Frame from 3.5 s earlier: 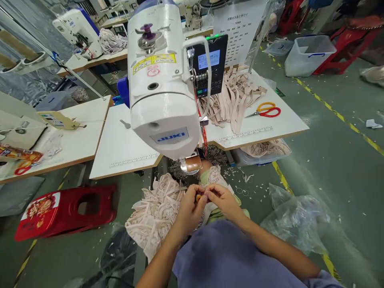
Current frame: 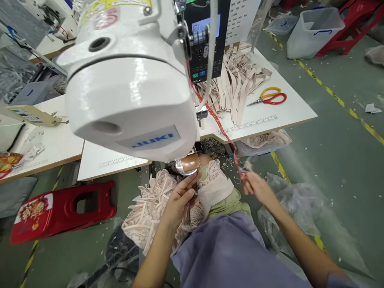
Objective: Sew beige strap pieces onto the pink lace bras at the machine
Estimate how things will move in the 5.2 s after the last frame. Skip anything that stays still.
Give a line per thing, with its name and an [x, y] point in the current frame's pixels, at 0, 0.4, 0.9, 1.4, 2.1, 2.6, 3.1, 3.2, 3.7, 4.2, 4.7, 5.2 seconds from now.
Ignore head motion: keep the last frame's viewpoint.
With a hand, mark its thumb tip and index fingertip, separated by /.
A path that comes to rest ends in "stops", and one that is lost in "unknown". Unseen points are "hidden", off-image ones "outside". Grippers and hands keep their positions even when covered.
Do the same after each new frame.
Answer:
thread snips on red cord: hidden [207, 189] [208, 195] [205, 195] [206, 196] [206, 197] [205, 196] [205, 196] [208, 195] [211, 190] [209, 192] [211, 187]
metal bobbin case with bobbin: [194, 194] [196, 198] [194, 198] [194, 201] [193, 201] [192, 200] [194, 202] stops
left hand: [194, 188]/[196, 172] [198, 194]/[198, 175] [196, 193]/[195, 173] [199, 197]/[200, 177] [197, 198]/[198, 177] [196, 197]/[197, 176] [200, 199]/[201, 178] [200, 200]/[201, 179] [201, 201]/[202, 180] [202, 202]/[202, 179] [199, 199]/[197, 177] [200, 201]/[198, 181]

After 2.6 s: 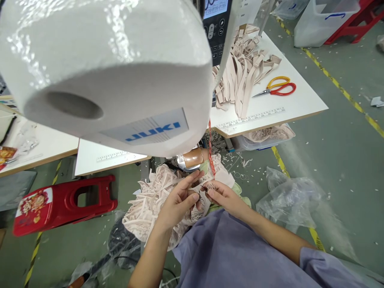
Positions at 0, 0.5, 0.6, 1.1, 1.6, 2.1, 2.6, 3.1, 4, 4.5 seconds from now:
thread snips on red cord: [209, 193] [208, 191] [208, 191] [211, 191] [215, 186] [211, 188] [214, 182] [213, 183] [211, 184] [210, 183]
left hand: [199, 193]/[199, 171] [203, 195]/[203, 173] [203, 196]/[204, 174] [205, 198]/[205, 175] [205, 198]/[205, 175] [203, 196]/[200, 172] [203, 197]/[201, 176] [195, 189]/[194, 187] stops
right hand: [207, 190]/[202, 191] [205, 191]/[202, 194] [204, 192]/[202, 195] [208, 187]/[207, 192] [213, 178]/[211, 186] [205, 191]/[200, 194] [204, 184]/[204, 189] [203, 185]/[205, 193] [200, 188]/[208, 195] [201, 187]/[209, 195]

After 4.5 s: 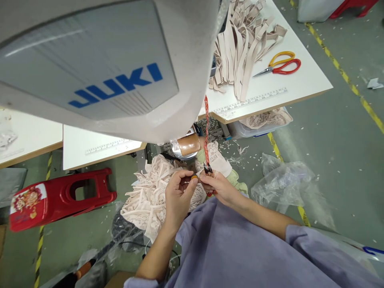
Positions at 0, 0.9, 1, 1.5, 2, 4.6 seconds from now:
pink lace bra with strap: [218, 161] [218, 161] [218, 161] [218, 161] [218, 161] [228, 191]
thread snips on red cord: [208, 170] [209, 170] [209, 170] [208, 162] hidden hidden
metal bobbin case with bobbin: [194, 178] [193, 182] [194, 182] [198, 167] hidden hidden
left hand: [195, 178]/[193, 174] [195, 182]/[195, 178] [197, 183]/[196, 179] [198, 161]/[196, 163] [189, 148]/[180, 146] [234, 164]/[232, 178]
right hand: [199, 175]/[207, 183] [196, 176]/[197, 180] [196, 175]/[198, 177] [198, 168]/[192, 160] [185, 150]/[188, 151] [236, 175]/[209, 163]

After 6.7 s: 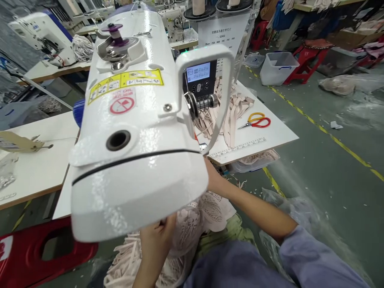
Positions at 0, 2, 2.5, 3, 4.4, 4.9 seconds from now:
pink lace bra with strap: [199, 218] [214, 211] [199, 210] [194, 216] [221, 220] [207, 228]
left hand: [171, 209]/[174, 200] [202, 211]/[200, 193] [173, 213]/[167, 199] [171, 206]/[169, 227] unknown

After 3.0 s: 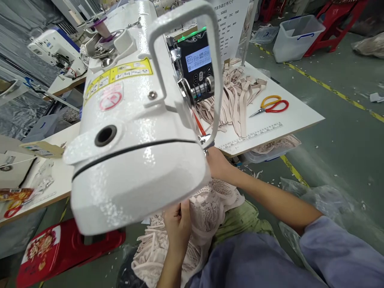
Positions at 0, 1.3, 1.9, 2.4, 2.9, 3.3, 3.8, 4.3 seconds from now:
pink lace bra with strap: [207, 208] [237, 212] [220, 219] [221, 223] [225, 221] [230, 213] [224, 214] [220, 221]
right hand: [191, 159]/[191, 160] [339, 121]/[333, 126] [218, 211]/[219, 210] [217, 211]/[220, 216] [219, 232]/[219, 240] [216, 231]/[221, 238] [213, 223]/[214, 235] [214, 203]/[214, 211]

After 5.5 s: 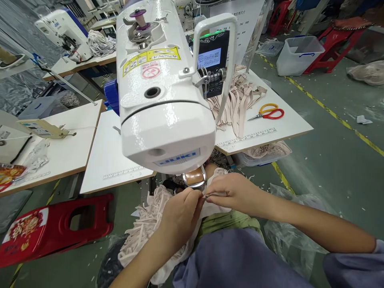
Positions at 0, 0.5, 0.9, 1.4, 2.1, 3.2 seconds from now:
pink lace bra with strap: [211, 202] [209, 194] [205, 195] [206, 195] [214, 195] [208, 191]
left hand: [202, 195]/[201, 205] [185, 190]/[194, 181] [187, 188]/[192, 179] [189, 186]/[196, 179] [190, 186]/[195, 174] [186, 187]/[189, 178]
right hand: [208, 198]/[206, 203] [200, 173]/[211, 176] [200, 177]/[194, 174] [208, 181]/[200, 169] [200, 166]/[188, 161] [201, 168]/[191, 161]

